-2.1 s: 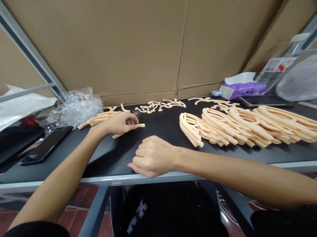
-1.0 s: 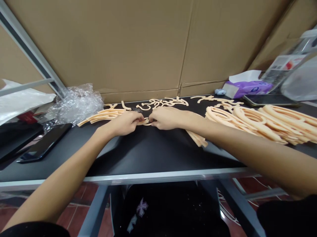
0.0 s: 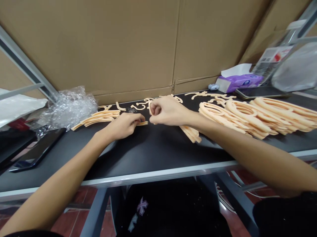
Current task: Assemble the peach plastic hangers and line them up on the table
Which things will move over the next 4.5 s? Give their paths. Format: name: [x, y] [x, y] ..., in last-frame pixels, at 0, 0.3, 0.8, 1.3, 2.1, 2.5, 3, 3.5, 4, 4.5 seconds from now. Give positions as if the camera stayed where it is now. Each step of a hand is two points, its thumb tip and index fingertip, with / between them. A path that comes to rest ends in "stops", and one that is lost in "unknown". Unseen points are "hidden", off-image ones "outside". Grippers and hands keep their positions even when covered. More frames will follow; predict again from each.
peach plastic hanger arm: [141, 124] [144, 123] [145, 124] [148, 125] [148, 127] [149, 127] [148, 127] [148, 126] [148, 126] [141, 123]
peach plastic hanger hook: [150, 109] [151, 107] [151, 102] [154, 110] [154, 111] [151, 110] [149, 109] [149, 109] [150, 109] [159, 111]
left hand: [136, 122]/[144, 123] [135, 124]/[143, 127] [146, 125]/[147, 127] [144, 127]/[147, 128] [146, 127]/[147, 128] [146, 127]/[146, 129] [146, 126]/[146, 129] [148, 125]/[146, 128] [145, 126]/[145, 128] [144, 123]/[148, 121]
right hand: [154, 120]/[155, 118] [157, 116]/[154, 115] [156, 113]/[152, 111] [157, 118]/[153, 113] [155, 121]/[153, 115] [156, 121]/[154, 117] [157, 121]/[153, 117] [158, 118]/[154, 117] [157, 118]/[154, 117] [156, 95]/[155, 94]

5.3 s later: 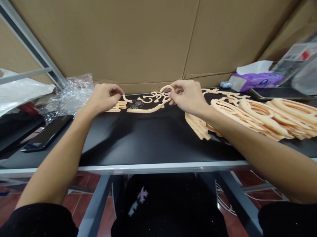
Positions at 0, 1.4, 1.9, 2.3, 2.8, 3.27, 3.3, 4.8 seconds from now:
peach plastic hanger arm: [144, 111] [145, 116] [143, 116] [143, 116] [141, 116] [141, 122] [141, 122] [142, 110]
peach plastic hanger hook: [169, 89] [166, 94] [165, 96] [164, 98] [164, 99] [159, 107] [159, 107] [150, 90]
peach plastic hanger arm: [124, 97] [137, 98] [144, 89] [144, 98] [147, 105] [150, 114] [150, 114] [179, 87]
left hand: [120, 96]/[124, 97] [135, 91]/[132, 82] [132, 84]/[123, 86] [133, 90]/[129, 89] [137, 95]/[134, 94] [145, 103]/[141, 102] [145, 103]/[141, 102] [153, 113]/[148, 111]
right hand: [169, 93]/[164, 94] [167, 99]/[162, 98] [165, 103]/[160, 98] [165, 105]/[159, 100] [165, 105]/[158, 99] [159, 108]/[157, 104] [159, 108]/[157, 105] [166, 94]/[171, 91]

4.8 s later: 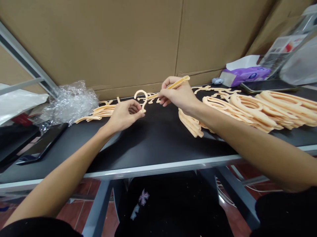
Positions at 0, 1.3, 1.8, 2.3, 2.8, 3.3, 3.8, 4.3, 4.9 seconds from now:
peach plastic hanger hook: [142, 93] [135, 115] [136, 113] [137, 112] [138, 118] [139, 119] [140, 117] [136, 113] [132, 105]
peach plastic hanger arm: [169, 88] [163, 96] [163, 97] [163, 97] [162, 98] [161, 101] [162, 101] [162, 100] [162, 96]
left hand: [147, 115]/[142, 114] [142, 110]/[147, 107] [143, 111]/[143, 111] [144, 111]/[144, 111] [141, 111]/[143, 113] [141, 113]/[143, 114] [139, 112]/[141, 114] [141, 111]/[140, 113] [141, 108]/[138, 111]
right hand: [158, 95]/[162, 92] [152, 102]/[151, 102] [152, 104]/[151, 103] [153, 104]/[151, 102] [153, 104]/[151, 105] [153, 105]/[150, 108] [153, 105]/[149, 107] [151, 104]/[151, 106] [149, 102]/[152, 103]

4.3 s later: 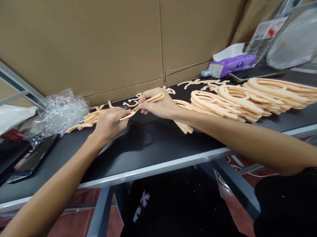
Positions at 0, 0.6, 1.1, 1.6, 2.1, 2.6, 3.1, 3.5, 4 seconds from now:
peach plastic hanger arm: hidden hidden [112, 121] [118, 129] [119, 129] [120, 129] [122, 128] [126, 128] hidden
peach plastic hanger hook: [127, 117] [121, 109] [112, 78] [132, 112] [131, 112] [133, 112] [133, 111] [134, 113] [134, 114]
peach plastic hanger arm: [150, 100] [149, 96] [140, 102] [142, 121] [149, 122] [150, 122] [150, 122] [150, 125] [152, 127]
left hand: [130, 114]/[131, 116] [131, 111]/[128, 114] [122, 103]/[120, 102] [116, 108]/[117, 111] [106, 113]/[110, 111] [136, 120]/[140, 120] [124, 117]/[128, 117] [126, 121]/[135, 117] [134, 122]/[140, 118]
right hand: [139, 106]/[139, 108] [137, 104]/[140, 105] [144, 92]/[143, 92] [140, 122]/[145, 125] [152, 101]/[159, 109] [166, 97]/[163, 98] [169, 94]/[163, 94] [157, 120]/[155, 120] unknown

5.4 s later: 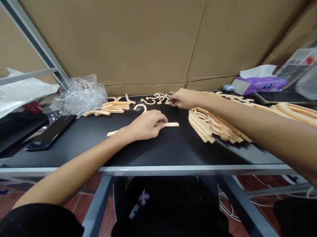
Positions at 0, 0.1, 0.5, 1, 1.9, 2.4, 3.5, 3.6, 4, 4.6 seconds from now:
peach plastic hanger arm: [114, 133] [113, 133] [114, 124] [115, 124] [116, 123] [115, 124] [113, 127] [113, 126] [109, 125] [104, 127]
peach plastic hanger hook: [142, 106] [141, 104] [134, 101] [132, 109] [133, 107] [133, 106] [133, 105] [133, 104] [125, 104] [110, 101]
peach plastic hanger arm: [167, 124] [167, 125] [162, 122] [163, 123] [163, 123] [163, 123] [163, 122] [163, 121] [159, 114] [156, 102]
small peach plastic hanger clip: [169, 101] [170, 99] [171, 106] [172, 119] [173, 119] [172, 119] hidden hidden hidden [183, 84]
left hand: [162, 124]/[166, 125] [161, 124]/[165, 125] [154, 123]/[159, 124] [157, 123]/[158, 127] [156, 122]/[160, 126] [157, 121]/[159, 126] [157, 121]/[159, 126] [156, 121]/[158, 126] [152, 115]/[153, 118] [151, 104]/[150, 107]
right hand: [176, 104]/[172, 106] [175, 101]/[171, 103] [171, 106]/[170, 109] [177, 116]/[175, 122] [177, 118]/[176, 125] [177, 118]/[178, 125] [178, 116]/[179, 124] [177, 115]/[178, 124] [173, 107]/[171, 111] [168, 96]/[172, 104]

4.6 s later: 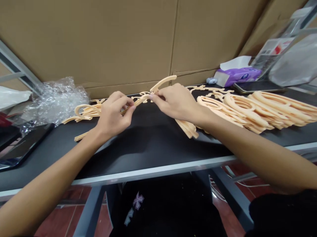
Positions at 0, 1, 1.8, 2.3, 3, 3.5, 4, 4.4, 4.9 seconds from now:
peach plastic hanger arm: [83, 136] [97, 121] [98, 104] [103, 99] [138, 79] [138, 85] [150, 104] [149, 114] [149, 116]
peach plastic hanger hook: [83, 107] [101, 89] [111, 59] [116, 61] [92, 71] [97, 71] [117, 80] [126, 94] [128, 97]
peach plastic hanger arm: [137, 103] [143, 107] [139, 102] [136, 106] [120, 113] [116, 120] [112, 130] hidden hidden
small peach plastic hanger clip: [163, 82] [139, 83] [144, 84] [145, 106] [117, 123] [113, 127] hidden hidden hidden
left hand: [132, 105]/[133, 109] [139, 111]/[141, 110] [137, 95]/[139, 98] [139, 100]/[138, 103] [128, 108]/[128, 108] [134, 106]/[129, 106] [139, 110]/[132, 115] [137, 117]/[134, 120] [137, 114]/[132, 117]
right hand: [149, 96]/[155, 103] [147, 100]/[151, 107] [147, 102]/[154, 106] [143, 110]/[160, 118] [176, 91]/[174, 93] [151, 77]/[155, 85] [186, 94]/[181, 93] [182, 97]/[183, 96] [185, 96]/[183, 96]

